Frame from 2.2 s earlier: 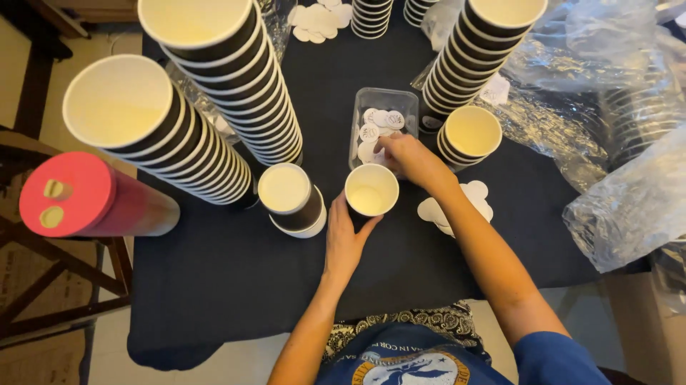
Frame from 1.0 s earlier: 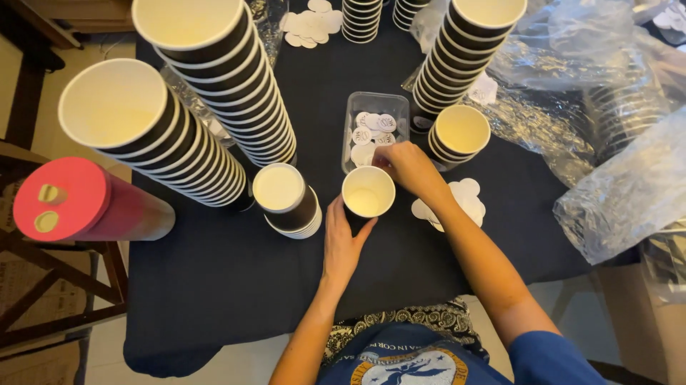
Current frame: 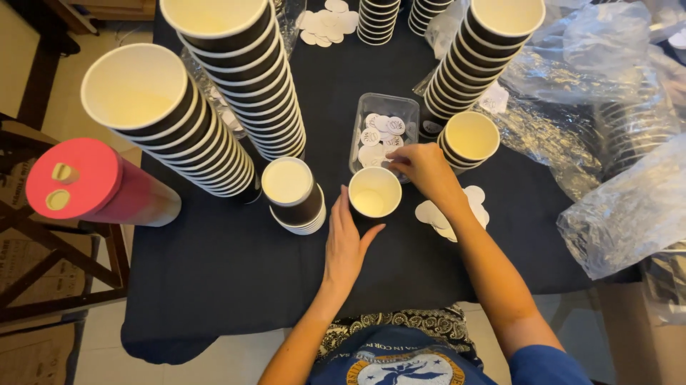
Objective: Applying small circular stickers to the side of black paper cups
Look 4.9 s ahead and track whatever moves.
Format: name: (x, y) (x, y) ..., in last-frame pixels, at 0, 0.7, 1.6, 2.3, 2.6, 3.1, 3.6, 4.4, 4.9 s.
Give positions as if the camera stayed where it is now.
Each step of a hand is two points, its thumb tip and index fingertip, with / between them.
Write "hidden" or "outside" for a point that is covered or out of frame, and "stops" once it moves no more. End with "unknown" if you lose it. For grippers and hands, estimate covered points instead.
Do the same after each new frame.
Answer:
round white logo sticker: (389, 158) (418, 156) (414, 269) (392, 260) (390, 261) (390, 261) (407, 258) (413, 255) (407, 260)
left hand: (383, 224)/(343, 186) (389, 235)/(371, 216) (412, 276)/(413, 257) (389, 269)/(389, 255) (385, 271)/(387, 258) (385, 269)/(386, 260) (403, 262)/(402, 253) (416, 265)/(408, 250) (411, 266)/(403, 255)
right hand: (390, 168)/(387, 159) (433, 155)/(418, 153) (411, 283)/(418, 259) (390, 276)/(396, 252) (387, 274)/(393, 251) (389, 277)/(392, 253) (394, 274)/(404, 253) (399, 271)/(409, 256) (398, 278)/(406, 255)

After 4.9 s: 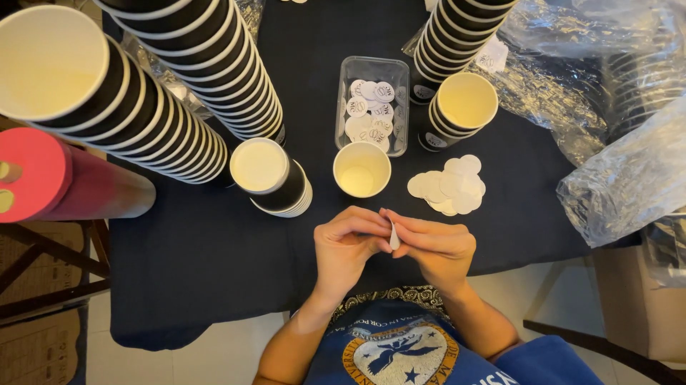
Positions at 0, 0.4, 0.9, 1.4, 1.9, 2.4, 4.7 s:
round white logo sticker: (393, 236) (395, 235) (396, 235) (400, 234) (404, 220) (400, 223) (380, 205)
round white sticker backing paper: hidden hidden hidden (401, 233) (419, 212) (466, 179) hidden
left hand: (398, 242)/(389, 230) (402, 240)/(391, 231) (399, 242)/(388, 229) (403, 237)/(393, 226) (395, 223)/(392, 221) (382, 226)/(384, 225) (365, 215)/(367, 212)
right hand: (384, 255)/(392, 231) (385, 254)/(391, 232) (383, 251)/(390, 232) (388, 251)/(396, 227) (430, 204)/(427, 204) (458, 192)/(458, 190) (464, 372)/(448, 355)

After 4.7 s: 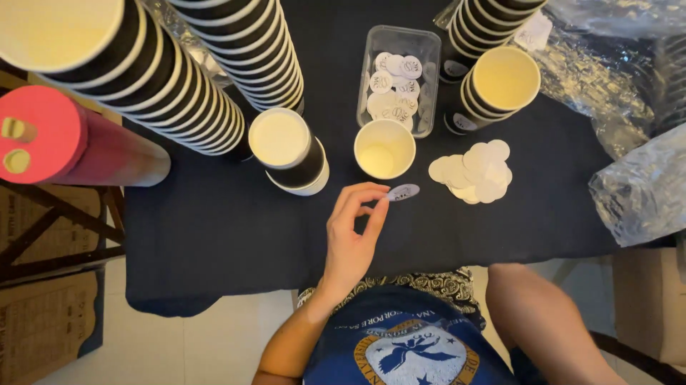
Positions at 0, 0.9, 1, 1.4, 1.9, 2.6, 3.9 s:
black paper cup: (385, 151) (385, 151) (385, 151) (385, 151) (385, 151) (379, 156) (381, 206)
round white logo sticker: (403, 192) (408, 200) (409, 203) (409, 195) (403, 200) (401, 226) (387, 268)
left hand: (387, 202)/(388, 199) (384, 205)/(395, 201) (385, 207)/(396, 201) (398, 208)/(397, 201) (392, 209)/(392, 204) (401, 180)/(352, 131) (371, 211)/(360, 180)
right hand: (489, 374)/(471, 354) (417, 201)/(421, 198) (417, 205)/(423, 201) (412, 207)/(421, 192) (416, 204)/(422, 198) (413, 230)/(418, 222) (405, 264)/(404, 265)

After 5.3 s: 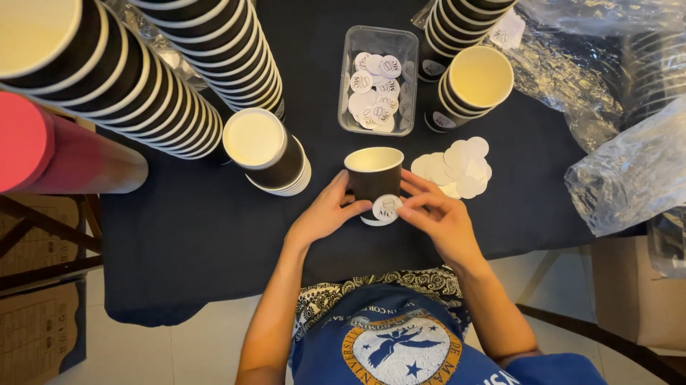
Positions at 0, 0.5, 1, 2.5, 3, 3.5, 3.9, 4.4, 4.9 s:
black paper cup: (374, 184) (374, 191) (372, 191) (379, 189) (532, 85) (485, 77) stops
black paper cup: (263, 148) (263, 148) (263, 148) (263, 148) (263, 148) (305, 160) (366, 191) (378, 165) (364, 187)
short stack of upside-down black paper cups: (278, 169) (278, 169) (278, 169) (278, 169) (278, 169) (297, 179) (312, 182) (270, 165) (270, 165)
left hand: (375, 206)/(362, 169) (364, 200)/(369, 174) (362, 201)/(366, 171) (378, 209)/(364, 170) (332, 194)/(300, 206) (328, 168)/(272, 155) (360, 186)/(323, 163) (326, 201)/(264, 195) (386, 206)/(349, 161)
right hand: (399, 213)/(403, 212) (394, 209)/(398, 203) (390, 210)/(393, 201) (373, 228)/(396, 165) (478, 108)/(585, 88) (424, 147)/(503, 101) (352, 215)/(397, 164) (425, 152)/(397, 139) (380, 114)/(372, 105)

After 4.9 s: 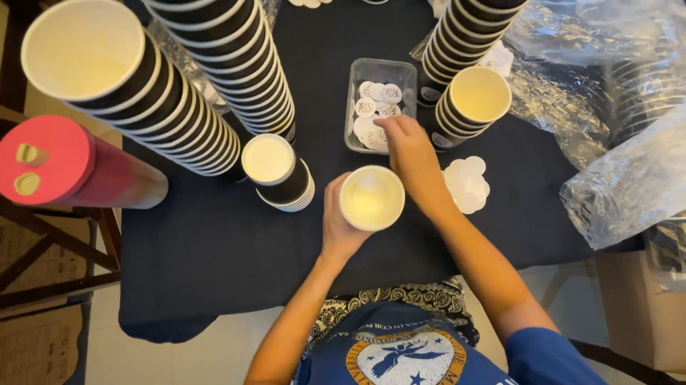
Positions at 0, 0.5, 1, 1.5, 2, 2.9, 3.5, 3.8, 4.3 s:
black paper cup: (369, 200) (369, 184) (373, 180) stops
round white logo sticker: hidden (377, 135) (392, 150) (402, 241) (400, 233) (406, 263) (412, 223) stops
left hand: (389, 219)/(354, 177) (384, 205)/(346, 172) (374, 235)/(349, 205) (394, 249)/(395, 241) (390, 243)/(394, 236) (406, 268)/(398, 260) (412, 240)/(408, 220) (412, 237)/(407, 215) (407, 237)/(406, 220)
right hand: (382, 134)/(375, 125) (378, 153)/(375, 134) (404, 155)/(400, 154) (408, 241)/(410, 237) (395, 247)/(399, 228) (401, 281)/(405, 259) (424, 224)/(413, 230) (424, 228)/(415, 230) (416, 238)/(419, 223)

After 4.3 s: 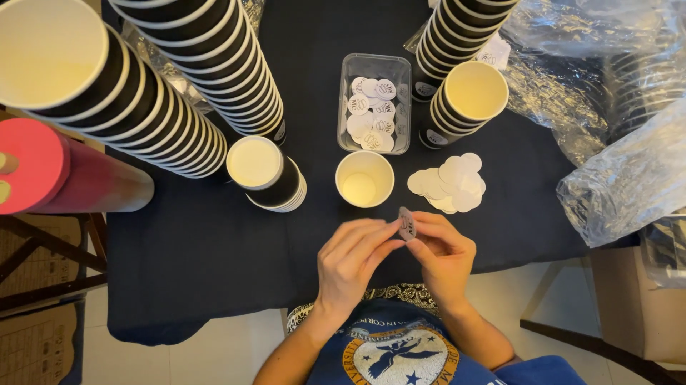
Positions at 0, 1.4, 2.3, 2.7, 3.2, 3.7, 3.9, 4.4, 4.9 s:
round white logo sticker: (406, 224) (393, 245) (396, 235) (390, 218) (408, 250) (400, 252) (404, 243) (401, 225) (394, 223)
round white sticker backing paper: hidden hidden (398, 237) (448, 198) hidden hidden hidden hidden hidden
left hand: (398, 238)/(397, 222) (402, 252)/(392, 244) (397, 239)/(393, 238) (378, 229)/(374, 228) (396, 242)/(388, 243) (388, 244)/(382, 248) (389, 237)/(384, 229) (387, 232)/(384, 228) (381, 228)/(377, 224)
right hand: (408, 239)/(411, 223) (392, 263)/(395, 247) (400, 240)/(402, 240) (459, 202)/(458, 203) (430, 218)/(424, 220) (410, 248)/(410, 247) (414, 241)/(417, 235) (412, 228)/(410, 220) (404, 229)/(409, 219)

